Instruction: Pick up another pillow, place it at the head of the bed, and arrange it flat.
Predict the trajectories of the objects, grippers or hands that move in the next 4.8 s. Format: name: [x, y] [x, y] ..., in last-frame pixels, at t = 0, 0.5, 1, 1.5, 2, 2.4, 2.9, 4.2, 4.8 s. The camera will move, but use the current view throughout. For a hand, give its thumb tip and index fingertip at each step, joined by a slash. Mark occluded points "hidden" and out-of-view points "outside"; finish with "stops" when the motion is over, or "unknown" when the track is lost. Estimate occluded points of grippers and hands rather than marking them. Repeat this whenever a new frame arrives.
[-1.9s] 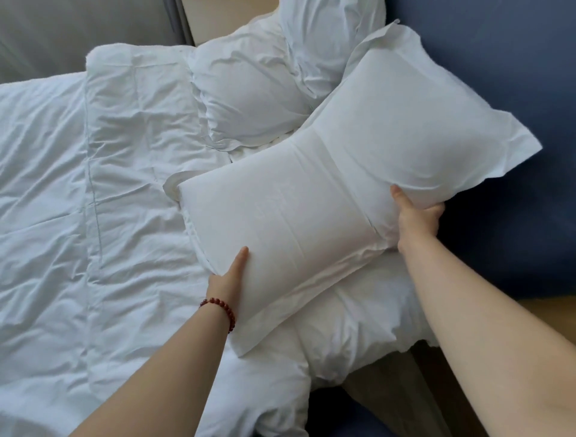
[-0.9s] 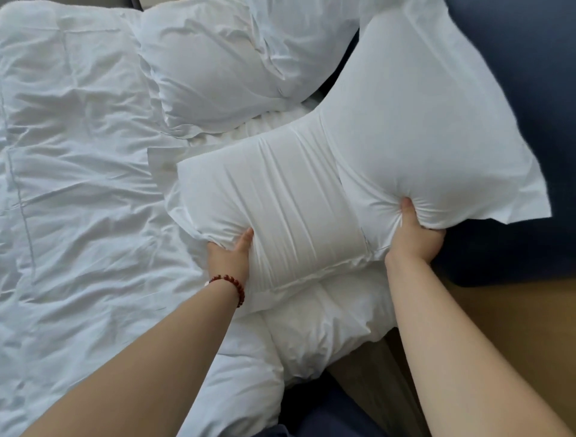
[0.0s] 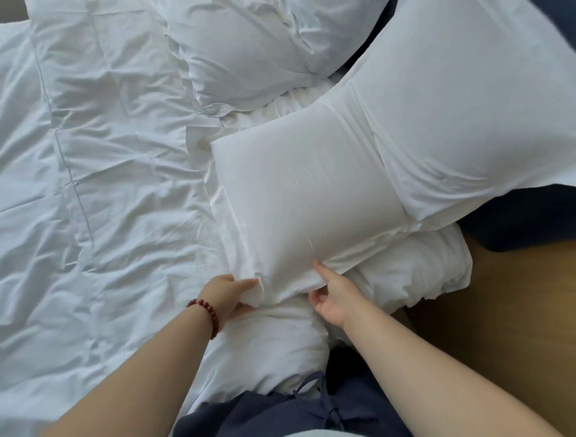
white pillow: [373, 149] [364, 162] [375, 156] [399, 147] [416, 150] [395, 150] [372, 146] [370, 150] [373, 153]
left hand: [258, 283]/[252, 288] [249, 308]/[250, 310] [308, 265]/[309, 251] [399, 218]/[381, 182] [394, 222]/[375, 188] [390, 204]/[374, 179] [331, 191]/[316, 162] [252, 115]/[250, 124] [284, 116]/[277, 118]
right hand: [307, 265]/[309, 268] [292, 293]/[295, 295] [378, 248]/[395, 249] [500, 176]/[511, 175] outside [562, 111]/outside [465, 122]/[487, 77] [310, 103]/[321, 106] [295, 109]/[297, 109]

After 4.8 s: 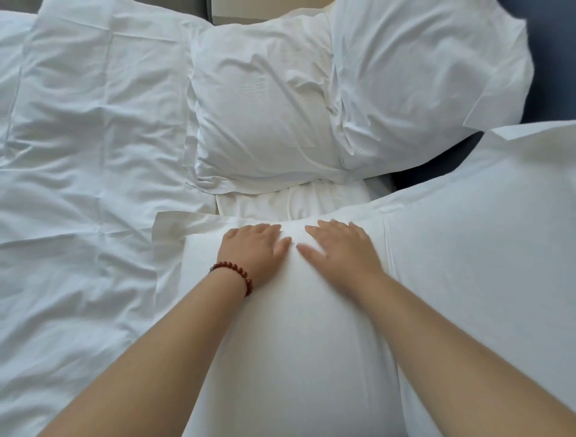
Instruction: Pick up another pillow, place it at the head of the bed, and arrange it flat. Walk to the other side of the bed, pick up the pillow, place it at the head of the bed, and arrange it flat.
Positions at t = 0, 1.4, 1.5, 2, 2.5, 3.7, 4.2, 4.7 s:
left hand: [287, 237]/[281, 226] outside outside outside outside unknown
right hand: [300, 242]/[308, 224] outside outside outside outside unknown

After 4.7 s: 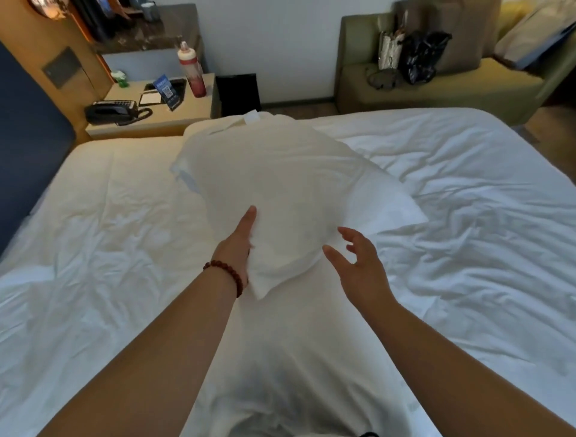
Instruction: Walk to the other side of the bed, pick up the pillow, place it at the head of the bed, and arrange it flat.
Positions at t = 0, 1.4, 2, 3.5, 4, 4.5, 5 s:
white pillow: [292, 194] [210, 266] [170, 264] [56, 314] [63, 318] [39, 308] [12, 248]
left hand: [260, 204]/[261, 220] [215, 389]/[166, 296] [182, 380]/[143, 301] outside outside outside outside
right hand: [325, 244]/[337, 226] [211, 269]/[254, 229] [165, 252]/[130, 287] [67, 343]/[128, 338] [69, 323]/[126, 330] [22, 294]/[67, 295] outside/[21, 207]

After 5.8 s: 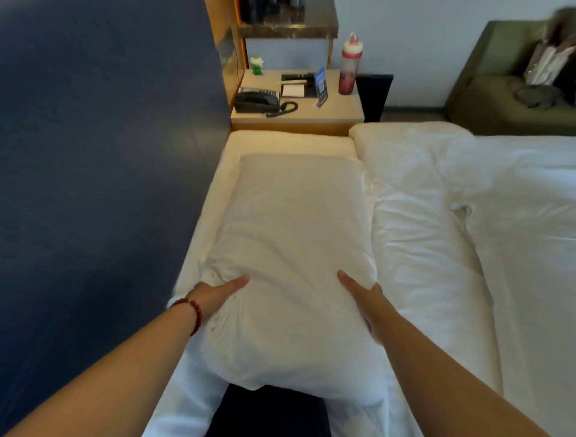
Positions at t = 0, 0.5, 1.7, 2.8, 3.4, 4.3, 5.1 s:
white pillow: [292, 266] [281, 215] [270, 162] [301, 168] [302, 167] [292, 163] [295, 145]
left hand: [255, 274]/[221, 280] [247, 187]/[214, 164] [252, 127]/[224, 128] [278, 185]/[241, 185] [264, 206]/[227, 234] [247, 154]/[219, 174] [244, 112]/[205, 113]
right hand: [339, 269]/[367, 277] [333, 202]/[347, 203] [298, 177]/[315, 207] [311, 184]/[337, 178] [315, 184]/[339, 178] [308, 194]/[309, 222] [339, 124]/[359, 126]

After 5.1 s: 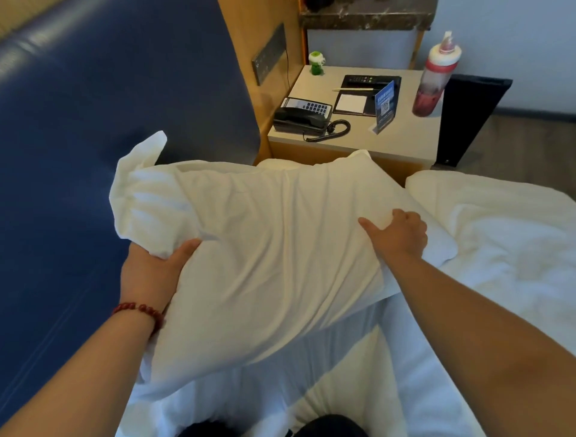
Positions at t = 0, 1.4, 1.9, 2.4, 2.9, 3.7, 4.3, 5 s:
white pillow: [279, 257] [290, 248] [287, 243] [254, 223] [246, 217] [257, 221] [250, 225] [245, 230]
left hand: [198, 238]/[159, 226] [282, 223]/[236, 208] [283, 205]/[247, 188] [231, 184]/[197, 157] [210, 169]/[169, 154] [283, 282]/[279, 297] [267, 307]/[271, 309] [238, 293]/[238, 289]
right hand: [362, 216]/[398, 212] [363, 219]/[401, 211] [357, 234]/[366, 235] [314, 253]/[332, 257] [339, 244]/[363, 255] [371, 324]/[364, 327] [332, 338]/[330, 335] [328, 328]/[330, 324]

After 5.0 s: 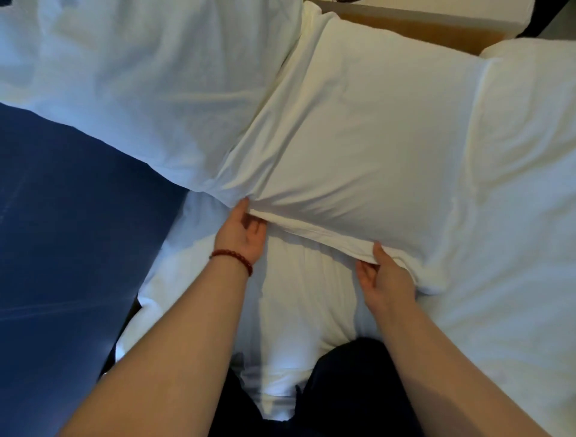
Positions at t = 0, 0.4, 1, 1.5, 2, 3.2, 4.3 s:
white pillow: [261, 113] [264, 118] [265, 120] [254, 122] [256, 119] [244, 116] [262, 100]
left hand: [254, 201]/[254, 197] [244, 202]/[247, 203] [168, 197]/[176, 195] [125, 165]/[138, 165] [112, 174]/[112, 193] outside outside
right hand: [370, 245]/[369, 242] [333, 241]/[323, 249] [288, 217]/[288, 212] [244, 207]/[237, 207] [273, 176]/[263, 179] outside outside

